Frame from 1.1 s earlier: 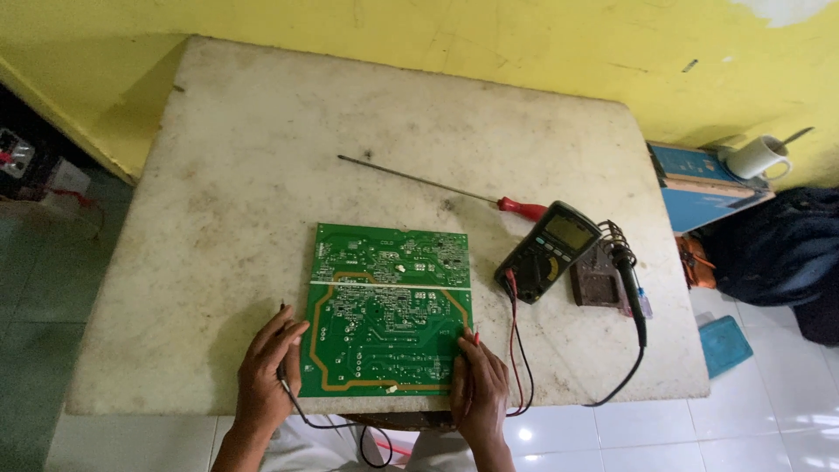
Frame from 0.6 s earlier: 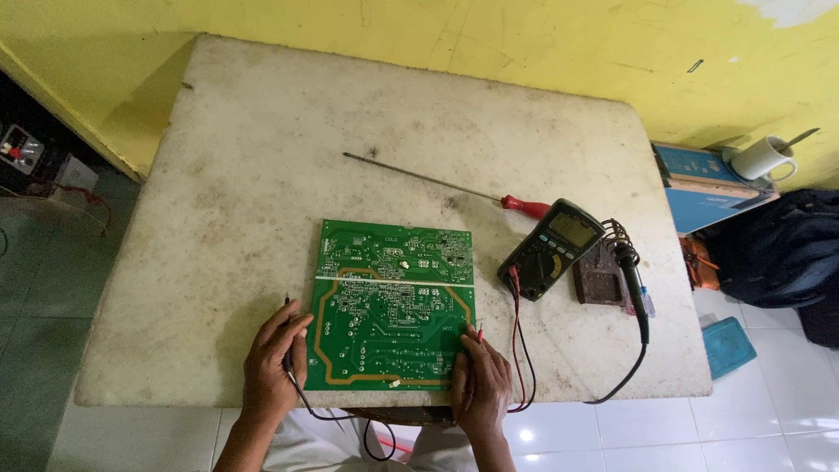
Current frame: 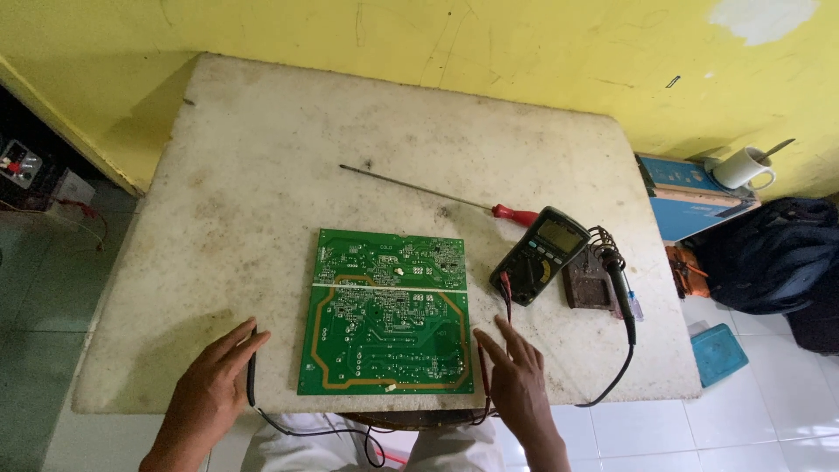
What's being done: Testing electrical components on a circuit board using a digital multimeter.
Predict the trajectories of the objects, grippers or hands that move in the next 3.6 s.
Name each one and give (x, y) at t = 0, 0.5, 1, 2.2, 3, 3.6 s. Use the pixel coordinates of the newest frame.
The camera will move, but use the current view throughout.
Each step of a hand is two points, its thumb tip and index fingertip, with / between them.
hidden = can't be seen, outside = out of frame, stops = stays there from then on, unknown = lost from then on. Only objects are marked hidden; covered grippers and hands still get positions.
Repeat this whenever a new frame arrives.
green and brown circuit board: (388, 312) (386, 313) (360, 271) (378, 296) stops
left hand: (239, 371)/(268, 336) (275, 363)/(311, 343) (261, 230)/(262, 222) (274, 288)/(275, 283) stops
right hand: (502, 365)/(475, 335) (478, 364)/(467, 344) (483, 255)/(482, 240) (527, 278)/(530, 262) (535, 286)/(529, 263) (496, 277)/(569, 247)

